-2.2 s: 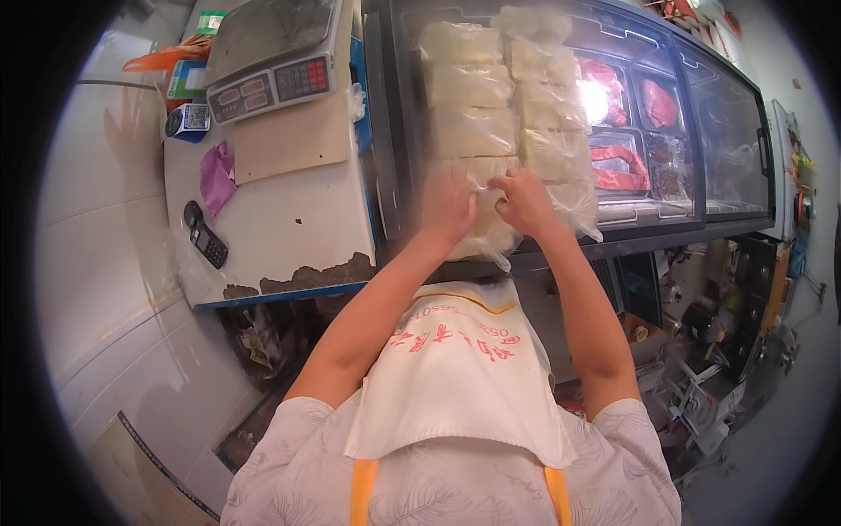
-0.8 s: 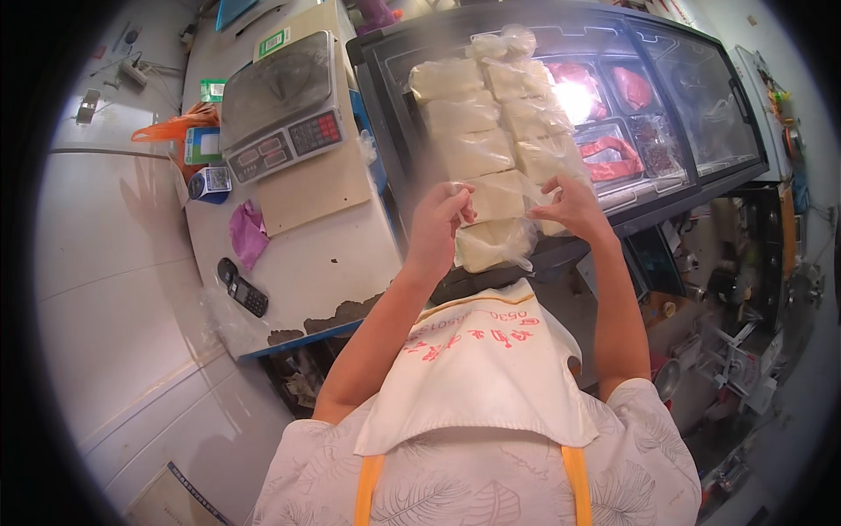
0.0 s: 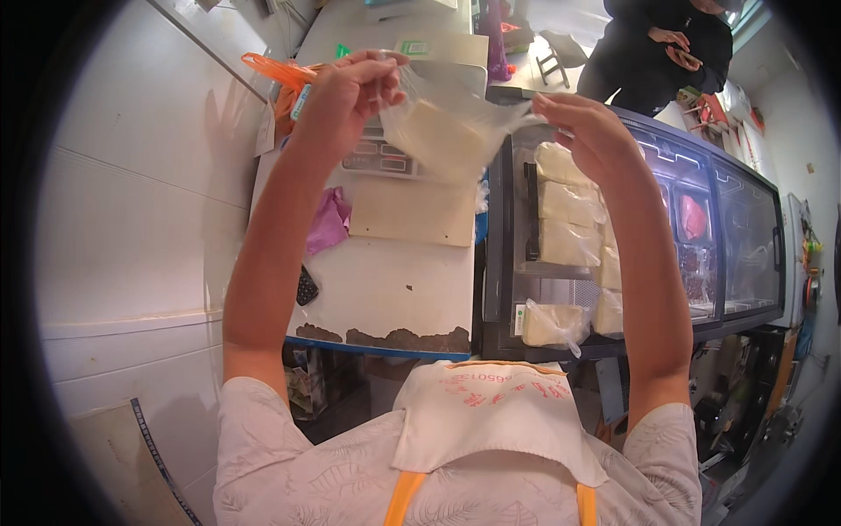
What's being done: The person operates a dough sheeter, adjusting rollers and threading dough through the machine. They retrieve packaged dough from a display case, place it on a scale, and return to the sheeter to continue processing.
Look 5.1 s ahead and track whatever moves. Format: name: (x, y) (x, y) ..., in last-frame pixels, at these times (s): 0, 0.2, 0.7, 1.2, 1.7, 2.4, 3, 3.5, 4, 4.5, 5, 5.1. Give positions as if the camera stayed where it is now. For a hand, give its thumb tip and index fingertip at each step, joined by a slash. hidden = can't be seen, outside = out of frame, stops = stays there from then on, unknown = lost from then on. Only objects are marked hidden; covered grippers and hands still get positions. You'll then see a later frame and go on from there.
clear bag of dough wrappers: (444, 137) (412, 100) (407, 97) (407, 97) (407, 97) (407, 97) (407, 97) (407, 97) (413, 97) (412, 106) (395, 102) (395, 102)
clear bag with a few dough wrappers: (555, 323) (555, 323) (555, 323) (554, 321) (559, 320) (528, 319) (412, 271) stops
left hand: (385, 61)/(403, 60) (348, 45)/(361, 41) (305, 60)/(306, 61) (539, 344)/(532, 331) (544, 334)/(549, 329) (462, 309)/(473, 301) (358, 263)/(368, 270) (372, 286)/(369, 287) (373, 49)/(366, 65) (356, 67)/(358, 80) stops
right hand: (541, 97)/(533, 104) (476, 38)/(471, 48) (496, 46)/(491, 40) (598, 327)/(589, 315) (588, 335)/(585, 336) (578, 307)/(569, 314) (454, 251)/(450, 255) (458, 307)/(447, 305) (411, 68)/(408, 71) (425, 79)/(433, 77) stops

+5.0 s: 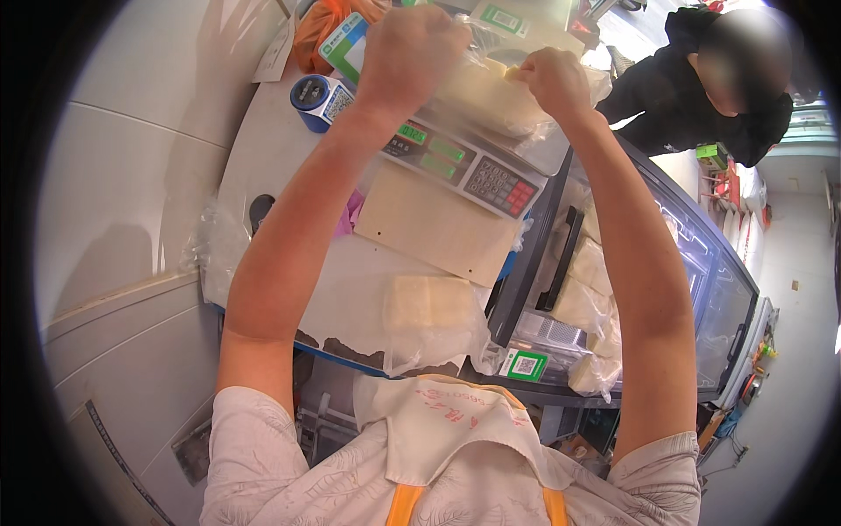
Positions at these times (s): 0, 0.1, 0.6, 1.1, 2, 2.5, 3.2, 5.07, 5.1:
thin stack of dough wrappers: (510, 75) (510, 76) (602, 100) (467, 367) (448, 285) (450, 282) (456, 281) hidden hidden
left hand: (465, 30)/(451, 46) (468, 31)/(454, 45) (394, 156)/(379, 149) (393, 313)/(398, 318) (400, 320)/(405, 317) (396, 319)/(401, 318) (397, 320)/(403, 320) (410, 354)/(386, 321) (410, 355)/(387, 322)
right hand: (517, 75)/(526, 70) (517, 75)/(522, 67) (618, 79)/(607, 59) (498, 368)/(482, 349) (457, 288)/(444, 271) (463, 278)/(450, 264) (478, 273)/(468, 267) (505, 58)/(512, 59) (511, 56)/(519, 58)

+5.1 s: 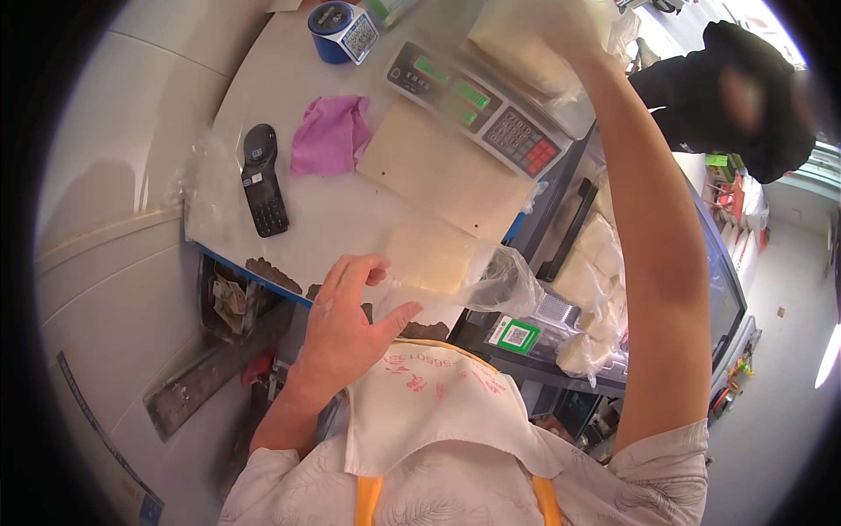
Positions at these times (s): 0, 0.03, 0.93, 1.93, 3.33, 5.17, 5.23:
clear bag with a few dough wrappers: (428, 260) (430, 260) (427, 260) (422, 303) (432, 271) (443, 259) (442, 259)
left hand: (407, 307)/(384, 267) (407, 308)/(385, 268) (391, 303)/(379, 287) (385, 282)/(399, 273) (383, 291)/(393, 287) (397, 284)/(400, 283) (397, 285)/(400, 283)
right hand: (547, 19)/(553, 22) (554, 18)/(561, 22) (534, 15)/(531, 13) (593, 244)/(584, 211) (465, 231)/(456, 224) (571, 41)/(565, 29) (571, 40)/(565, 26)

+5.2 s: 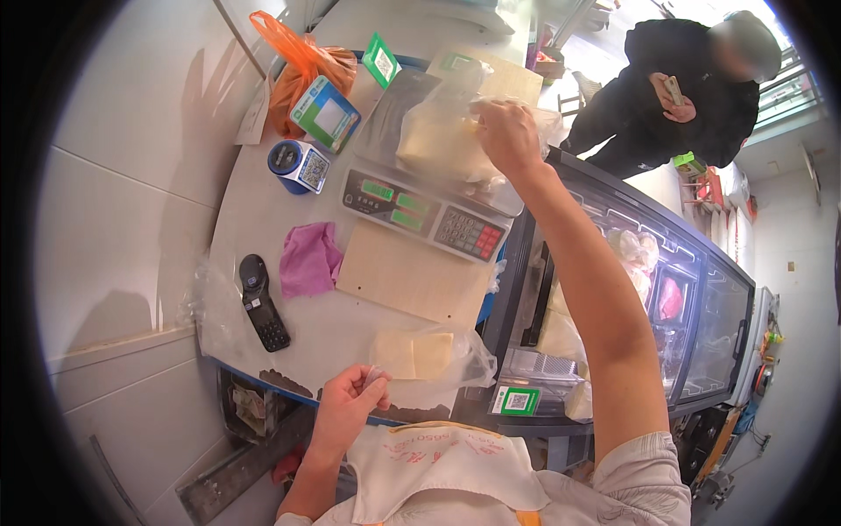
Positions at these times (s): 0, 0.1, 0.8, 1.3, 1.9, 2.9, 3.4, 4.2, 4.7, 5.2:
clear bag with a few dough wrappers: (414, 355) (414, 355) (414, 357) (414, 369) (392, 362) stops
thin stack of dough wrappers: (473, 126) (473, 126) (474, 130) (578, 236) (457, 377) (460, 417) (465, 392) (452, 352) (446, 362) (445, 375)
pale dough wrapper sheet: hidden hidden hidden hidden hidden hidden (471, 362) (499, 284) (467, 147) (470, 142)
left hand: (383, 381)/(387, 380) (383, 382)/(387, 380) (382, 382)/(386, 382) (374, 382)/(382, 379) (343, 389)/(328, 369) (459, 404)/(467, 391) (468, 390)/(476, 363) (454, 358)/(461, 334) (444, 366)/(454, 348) (445, 382)/(453, 359)
right hand: (484, 124)/(476, 114) (484, 123)/(475, 111) (480, 129)/(479, 124) (611, 220)/(613, 200) (472, 369)/(463, 360) (477, 395)/(471, 398) (476, 381)/(474, 364) (525, 266)/(517, 226) (483, 138)/(475, 124) (479, 122)/(469, 111)

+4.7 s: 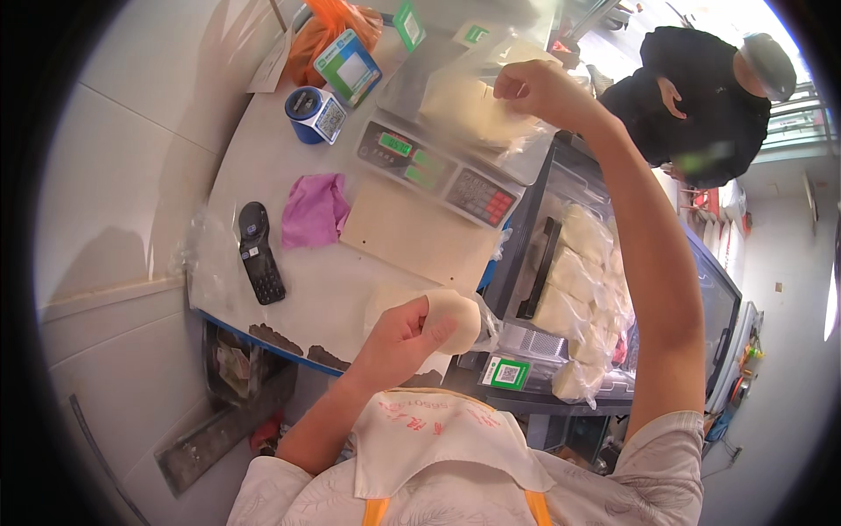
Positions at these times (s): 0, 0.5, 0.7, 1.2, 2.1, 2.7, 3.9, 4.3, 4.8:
clear bag with a few dough wrappers: (388, 305) (388, 305) (388, 305) (388, 305) (409, 334) (414, 328) (418, 313) stops
thin stack of dough wrappers: (453, 320) (450, 334) (449, 335) (469, 381) (432, 311) (432, 315) hidden hidden hidden
left hand: (453, 323)/(462, 306) (451, 340)/(459, 318) (450, 341)/(458, 319) (465, 385)/(468, 367) (384, 339)/(384, 346) (384, 349)/(380, 351) (469, 97)/(453, 115) (467, 103)/(447, 122) (466, 89)/(454, 106)
right hand: (509, 106)/(502, 92) (503, 93)/(494, 81) (504, 97)/(495, 82) (479, 383)/(462, 347) (434, 310)/(436, 298) (445, 313)/(445, 305) (518, 143)/(518, 126) (517, 137)/(512, 128) (519, 136)/(526, 134)

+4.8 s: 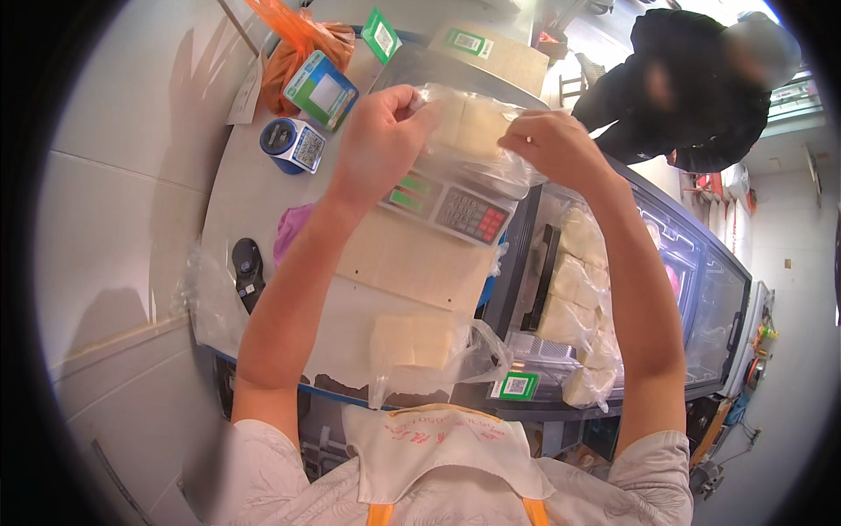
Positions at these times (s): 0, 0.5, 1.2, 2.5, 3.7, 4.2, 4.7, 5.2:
clear bag of dough wrappers: (465, 128) (467, 119) (465, 129) (462, 127) (455, 125) (501, 127) (639, 184) (647, 156)
left hand: (440, 108)/(429, 128) (446, 33)/(456, 33) (483, 69)/(484, 74) (470, 61)/(471, 63) (468, 55)/(473, 62) (580, 100)/(568, 98) (705, 160)/(700, 159) (692, 139)/(690, 129)
right hand: (506, 148)/(514, 144) (582, 87)/(570, 81) (495, 81)/(487, 73) (477, 86)/(479, 76) (500, 110)/(487, 110) (557, 143)/(550, 137) (668, 196)/(648, 167) (668, 186)/(650, 163)

